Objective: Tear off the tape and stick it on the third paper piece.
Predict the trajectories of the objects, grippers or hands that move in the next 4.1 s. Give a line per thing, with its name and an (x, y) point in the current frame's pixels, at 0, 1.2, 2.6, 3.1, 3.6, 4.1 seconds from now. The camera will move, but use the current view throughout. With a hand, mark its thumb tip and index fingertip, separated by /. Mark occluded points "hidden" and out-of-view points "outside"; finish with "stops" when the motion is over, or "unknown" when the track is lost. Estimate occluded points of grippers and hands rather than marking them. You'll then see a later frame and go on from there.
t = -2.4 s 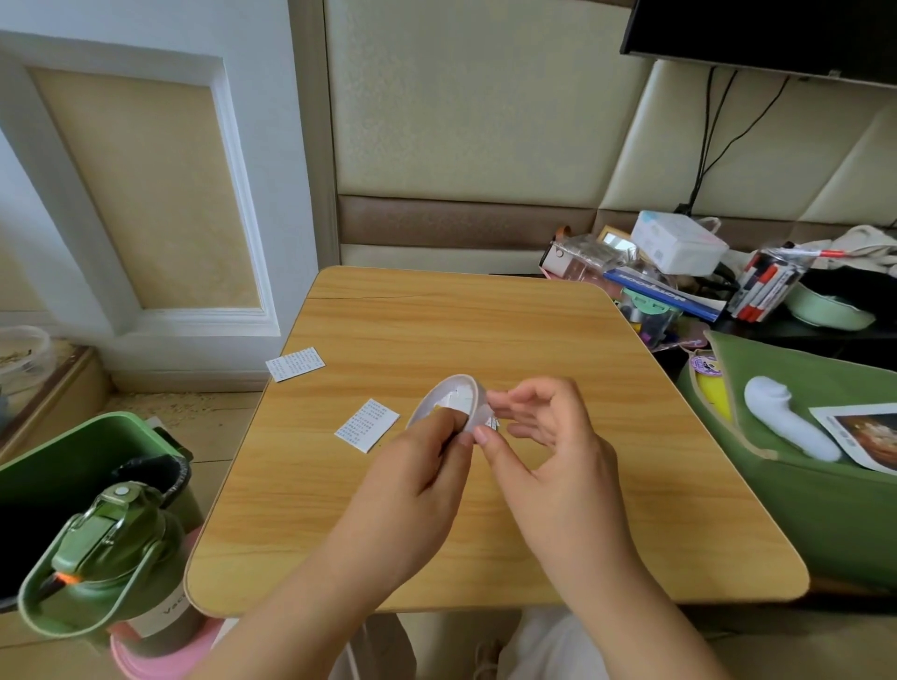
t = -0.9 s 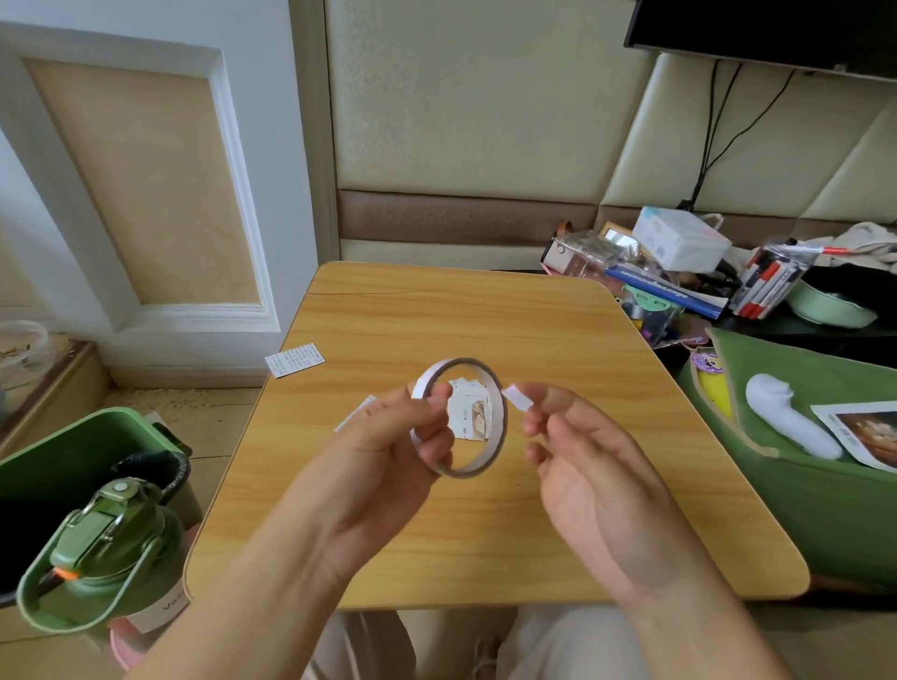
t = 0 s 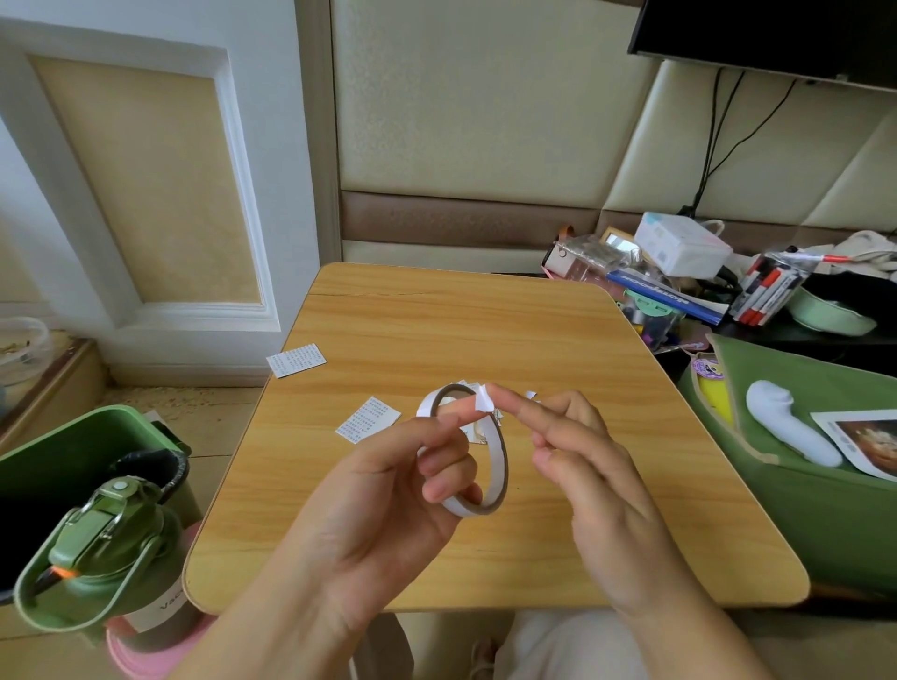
white double-sided tape roll: (462, 449) (442, 412) stops
small piece of adhesive tape: (485, 400) (500, 389) (505, 390) (513, 390) stops
left hand: (472, 437)/(494, 411) (477, 463)/(498, 445) (475, 469)/(481, 447) (491, 471)/(462, 505) (482, 475)/(502, 515) (486, 478)/(451, 499)
right hand: (540, 454)/(479, 395) (503, 400)/(504, 383) (517, 400)/(500, 392) (505, 404)/(506, 411) (510, 397)/(498, 406) (510, 418)/(504, 426)

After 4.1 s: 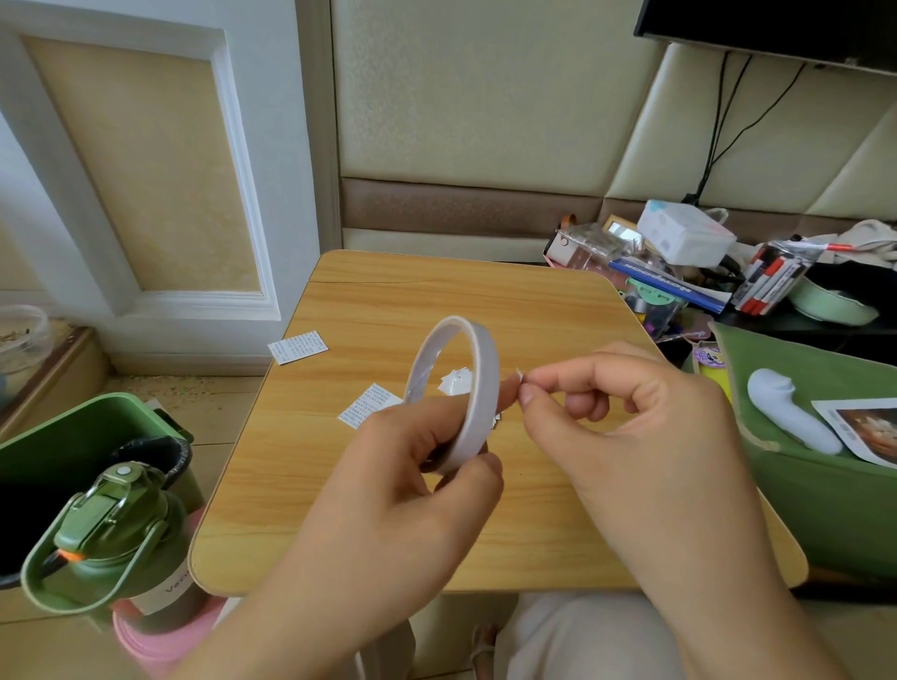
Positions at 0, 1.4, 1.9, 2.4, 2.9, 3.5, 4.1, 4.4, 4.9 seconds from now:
white double-sided tape roll: (451, 394) (453, 399) (467, 398) (468, 393) (460, 391) (471, 349) (461, 306) (454, 305) (437, 311)
small piece of adhesive tape: (520, 377) (520, 387) (520, 381) (521, 375) (514, 374) (516, 339) (491, 294) (485, 296) (467, 306)
left hand: (493, 458)/(457, 479) (498, 463)/(470, 471) (498, 445)/(470, 481) (490, 440)/(459, 471) (489, 449)/(503, 447) (488, 388)/(459, 415) (476, 329)/(498, 321) (473, 330)/(482, 332) (460, 320)/(480, 303)
right hand: (516, 399)/(511, 406) (506, 409)/(511, 412) (495, 394)/(513, 402) (510, 391)/(514, 400) (510, 391)/(505, 391) (507, 349)/(507, 354) (490, 299)/(487, 305) (479, 302)/(478, 306) (463, 304)/(463, 306)

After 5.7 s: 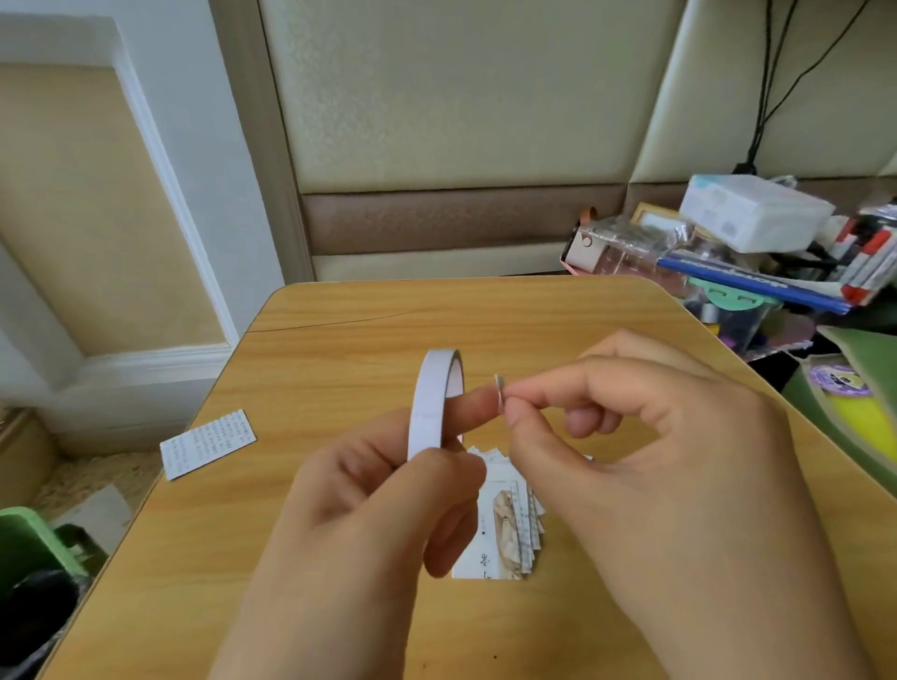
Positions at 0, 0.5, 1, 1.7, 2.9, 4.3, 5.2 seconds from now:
white double-sided tape roll: (436, 418) (461, 412) (445, 427) (438, 412) (448, 417) (451, 418) (436, 446)
small piece of adhesive tape: (499, 393) (511, 385) (489, 383) (495, 377) (506, 387) (513, 395) (493, 421)
left hand: (480, 501)/(530, 421) (501, 470)/(544, 409) (456, 448)/(477, 448) (500, 474)/(498, 480) (492, 471)/(480, 518) (494, 477)/(497, 450) (465, 482)/(470, 493)
right hand: (513, 409)/(490, 423) (508, 416)/(501, 417) (492, 410)/(486, 414) (491, 399)/(489, 403) (494, 408)/(493, 395) (508, 411)/(509, 417) (582, 457)/(592, 471)

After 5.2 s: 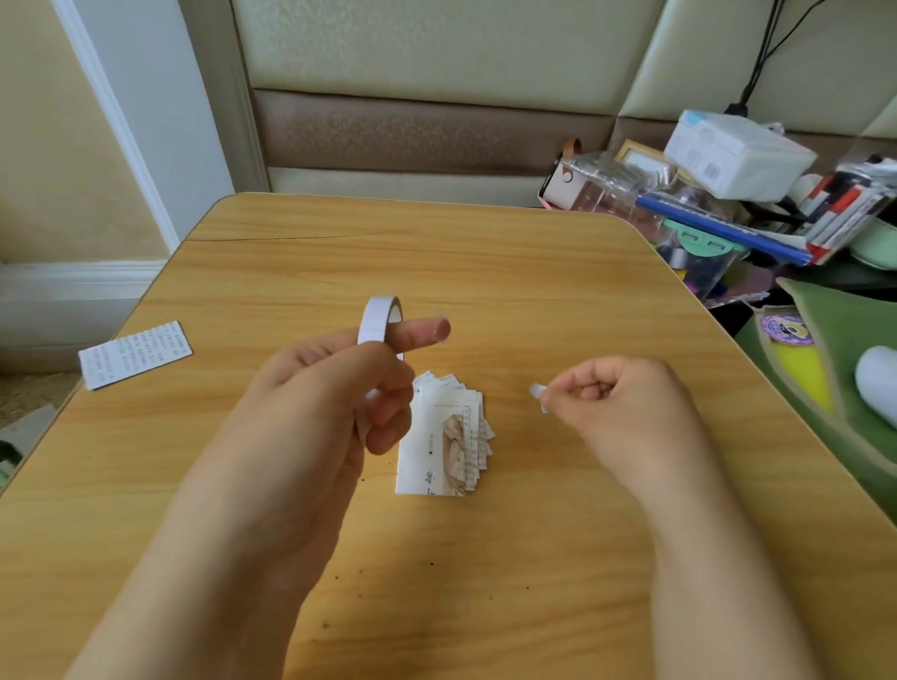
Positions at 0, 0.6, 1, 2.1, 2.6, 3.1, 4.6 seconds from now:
white double-sided tape roll: (377, 351) (402, 370) (402, 373) (385, 365) (320, 403) (297, 527) (310, 514)
small piece of adhesive tape: (442, 328) (466, 342) (470, 353) (458, 392) (446, 381) (418, 558) (410, 616)
white tape backing scrap: (538, 393) hidden hidden hidden (547, 416) stops
paper piece with brown illustration: (433, 449) (433, 449) (433, 449) (433, 449) (425, 495) (409, 666) (412, 635)
paper piece with printed text and blank margin: hidden hidden hidden hidden hidden (442, 624) (448, 575)
left hand: (407, 392)/(410, 399) (416, 369)/(426, 401) (433, 383)/(486, 412) (422, 371)/(451, 405) (362, 408)/(393, 402) (371, 604)/(342, 633) (399, 602)/(355, 567)
right hand: (536, 385)/(544, 398) (499, 321)/(465, 321) (466, 347)/(457, 362) (496, 345)/(447, 396) (461, 470)/(444, 365) outside/(384, 550) (461, 615)/(399, 614)

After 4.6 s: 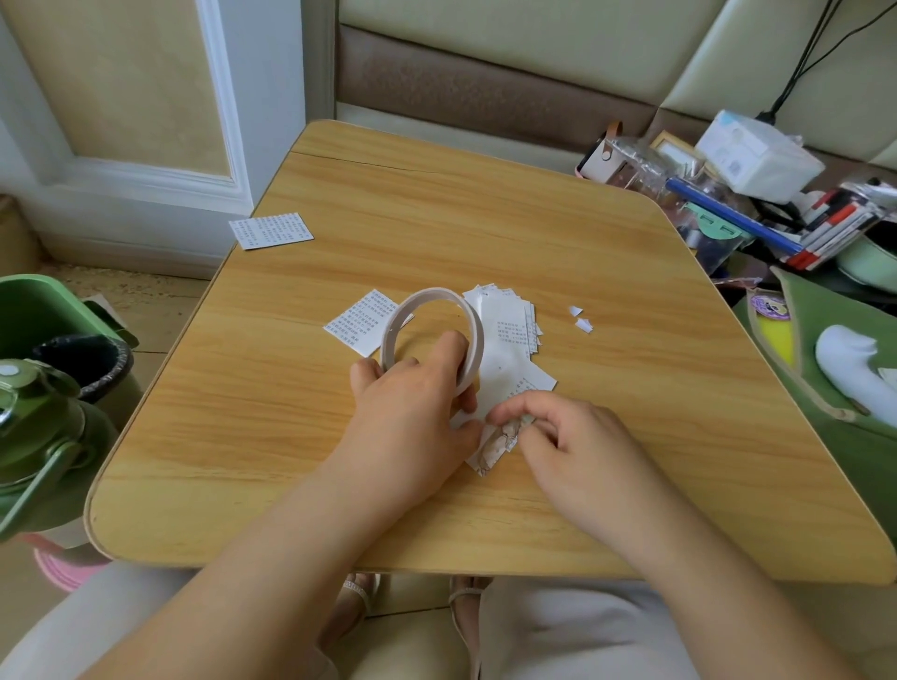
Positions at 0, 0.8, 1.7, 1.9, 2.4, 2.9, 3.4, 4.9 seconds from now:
white double-sided tape roll: (432, 344) (429, 344) (431, 355) (424, 350) (369, 311) (334, 334) (337, 349) (424, 244)
paper piece with brown illustration: (484, 440) (483, 440) (488, 429) (483, 426) (479, 429) (490, 412) (490, 405) hidden
paper piece with printed text and blank margin: (521, 393) (521, 393) (521, 397) (521, 401) (521, 404) (534, 394) (540, 398) (549, 257)
left hand: (483, 410)/(463, 378) (475, 410)/(462, 382) (467, 414)/(469, 354) (461, 378)/(476, 294) (427, 314)/(452, 280) (456, 401)/(470, 395) (461, 389)/(453, 393) (517, 251)/(517, 264)
right hand: (526, 421)/(483, 418) (537, 440)/(476, 423) (521, 395)/(526, 367) (510, 404)/(524, 369) (511, 406)/(528, 376) (515, 400)/(549, 386) (535, 397)/(538, 396) (579, 254)/(562, 265)

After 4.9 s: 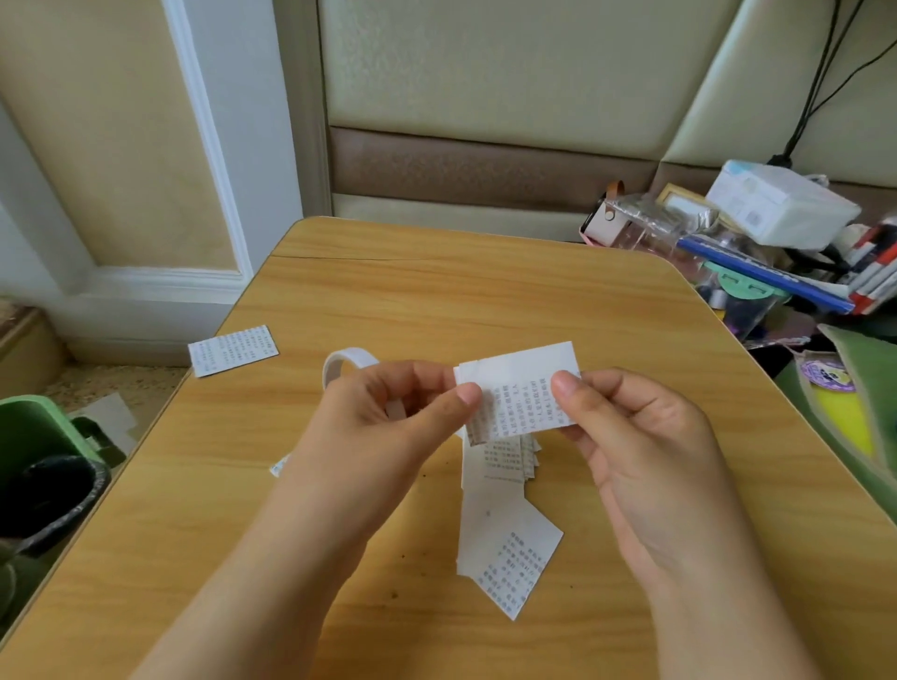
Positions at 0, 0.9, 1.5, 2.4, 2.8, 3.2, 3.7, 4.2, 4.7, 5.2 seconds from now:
white double-sided tape roll: (362, 387) (350, 387) (342, 375) (354, 377) (361, 379) (359, 378) (354, 377) (348, 378) (358, 380) (348, 379)
paper piece with printed text and blank margin: (519, 393) (495, 398) (491, 404) (495, 404) (489, 430) (490, 410) (481, 423) (470, 417) (482, 428) (496, 396)
left hand: (479, 386)/(482, 398) (467, 376)/(453, 439) (477, 387)/(482, 367) (484, 394)/(481, 398) (496, 406)/(500, 411) (480, 392)/(490, 398) (498, 384)/(492, 394) (468, 377)/(481, 386) (477, 384)/(488, 397) (493, 399)/(474, 386)
right hand: (557, 386)/(539, 396) (525, 395)/(520, 402) (493, 398)/(515, 407) (528, 381)/(534, 386) (490, 400)/(520, 395) (489, 379)/(513, 386) (492, 398)/(503, 390) (459, 395)/(492, 381) (472, 391)/(497, 383) (514, 385)/(515, 382)

